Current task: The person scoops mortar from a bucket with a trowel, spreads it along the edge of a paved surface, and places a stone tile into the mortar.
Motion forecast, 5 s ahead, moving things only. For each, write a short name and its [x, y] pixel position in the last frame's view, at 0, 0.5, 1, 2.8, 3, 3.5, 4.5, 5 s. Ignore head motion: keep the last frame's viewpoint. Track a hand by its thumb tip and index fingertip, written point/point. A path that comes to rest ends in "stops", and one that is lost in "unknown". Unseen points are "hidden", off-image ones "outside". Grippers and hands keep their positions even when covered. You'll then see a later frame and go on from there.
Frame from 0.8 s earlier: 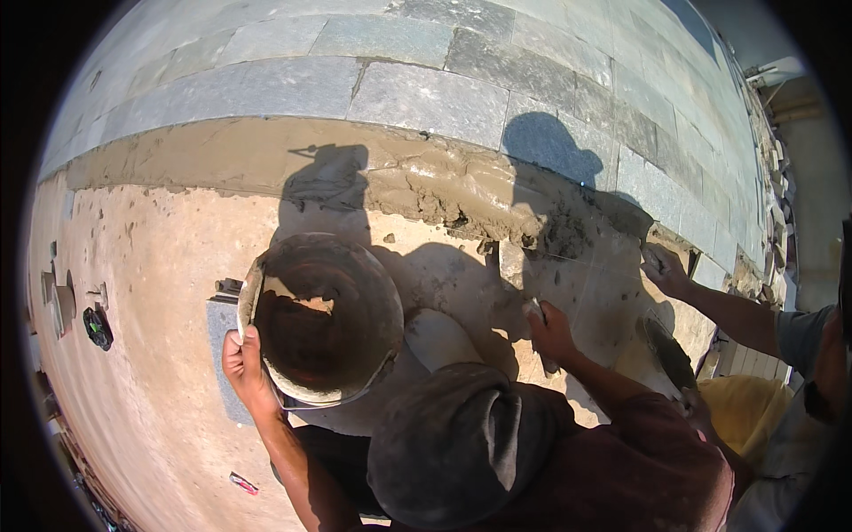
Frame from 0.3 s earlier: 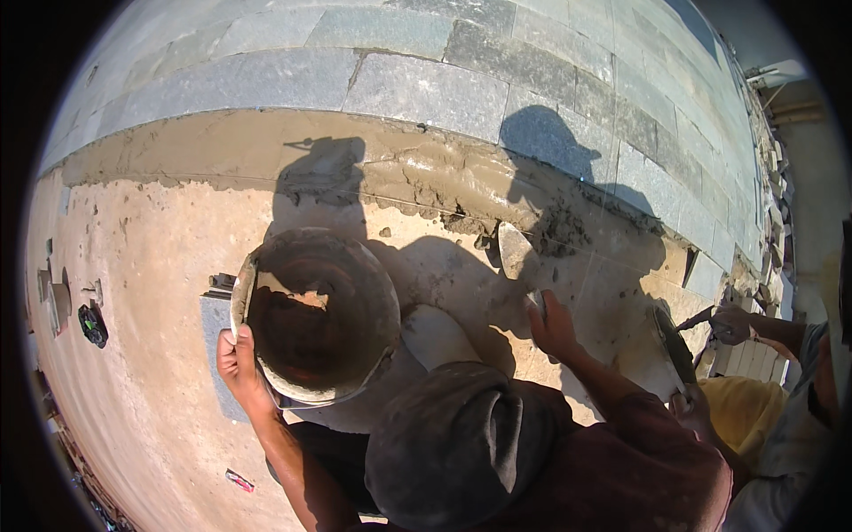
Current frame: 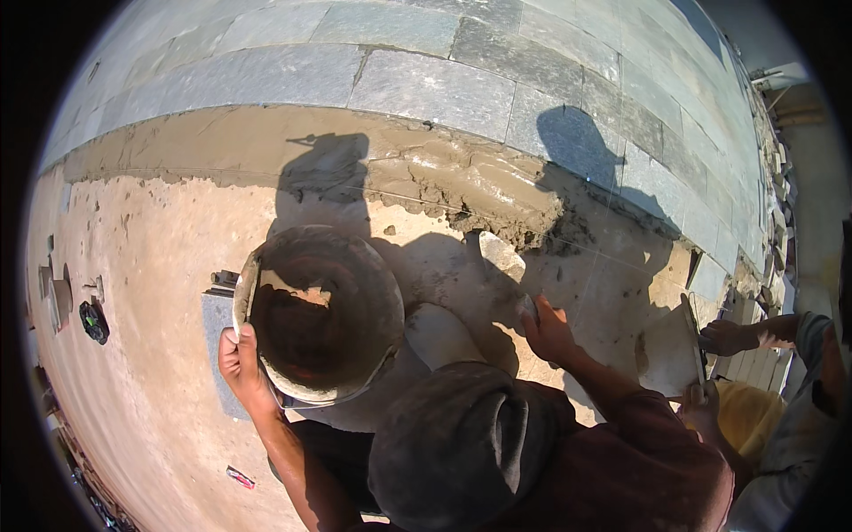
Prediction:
empty mortar-stained bucket: [321, 315] [322, 314] [323, 311] [306, 379] [261, 488] outside hidden hidden
mason's trowel: [507, 267] [490, 222] [441, 205] [372, 231] [355, 263] [328, 276] [421, 315] [332, 292]
bucket full of mortar: hidden hidden hidden outside outside outside outside [311, 524]
left hand: [243, 325]/[248, 353] [245, 322]/[248, 352] [249, 316]/[250, 348] [291, 395]/[284, 401] [262, 525]/[263, 530] outside [337, 530]/[329, 531] outside
right hand: [523, 311]/[535, 302] [505, 264]/[517, 267] [451, 250]/[463, 254] [427, 257]/[422, 228] [403, 264]/[389, 237] [352, 282]/[340, 269] [464, 336]/[465, 317] [386, 326]/[384, 300]

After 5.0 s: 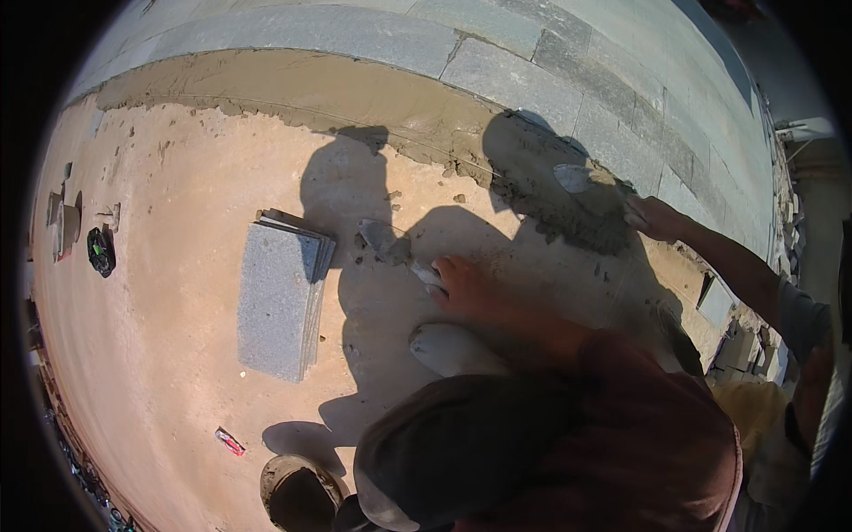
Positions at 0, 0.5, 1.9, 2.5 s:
bucket full of mortar: [301, 496] [304, 443] [299, 440] [305, 448]
left hand: [310, 515]/[302, 513] [284, 485]/[270, 478] [266, 469]/[250, 467] [268, 474]/[254, 474]
right hand: [438, 290]/[440, 264] [420, 329]/[416, 287] stops

